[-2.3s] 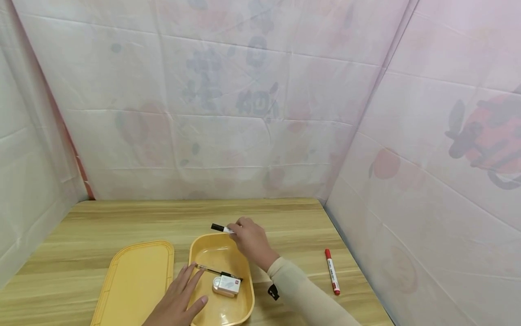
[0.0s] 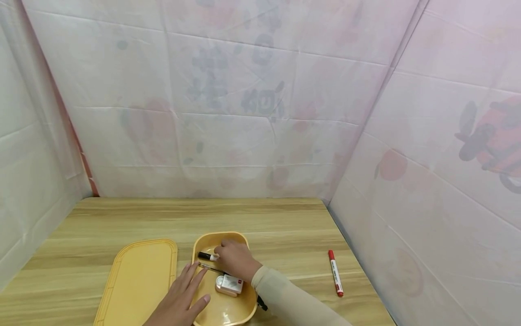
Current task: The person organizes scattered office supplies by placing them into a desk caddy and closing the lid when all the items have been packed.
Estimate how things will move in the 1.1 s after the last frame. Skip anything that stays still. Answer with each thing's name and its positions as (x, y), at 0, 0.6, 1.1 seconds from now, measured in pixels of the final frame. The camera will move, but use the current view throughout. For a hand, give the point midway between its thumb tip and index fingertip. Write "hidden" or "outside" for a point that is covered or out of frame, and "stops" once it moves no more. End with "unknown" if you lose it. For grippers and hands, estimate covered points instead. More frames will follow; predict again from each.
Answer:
right hand: (219, 261) (220, 254) (230, 243)

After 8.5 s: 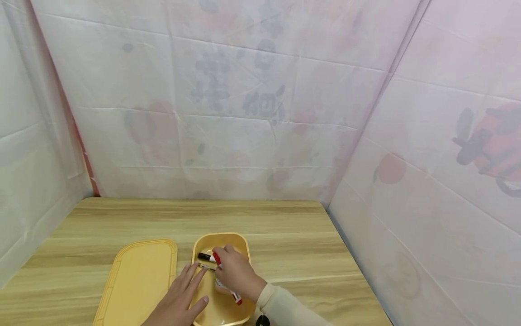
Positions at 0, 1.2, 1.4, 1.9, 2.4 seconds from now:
red-capped white marker: (227, 277) (214, 295) (211, 296) (201, 296) (201, 296)
right hand: (218, 263) (204, 274) (206, 272) (215, 264) (220, 264)

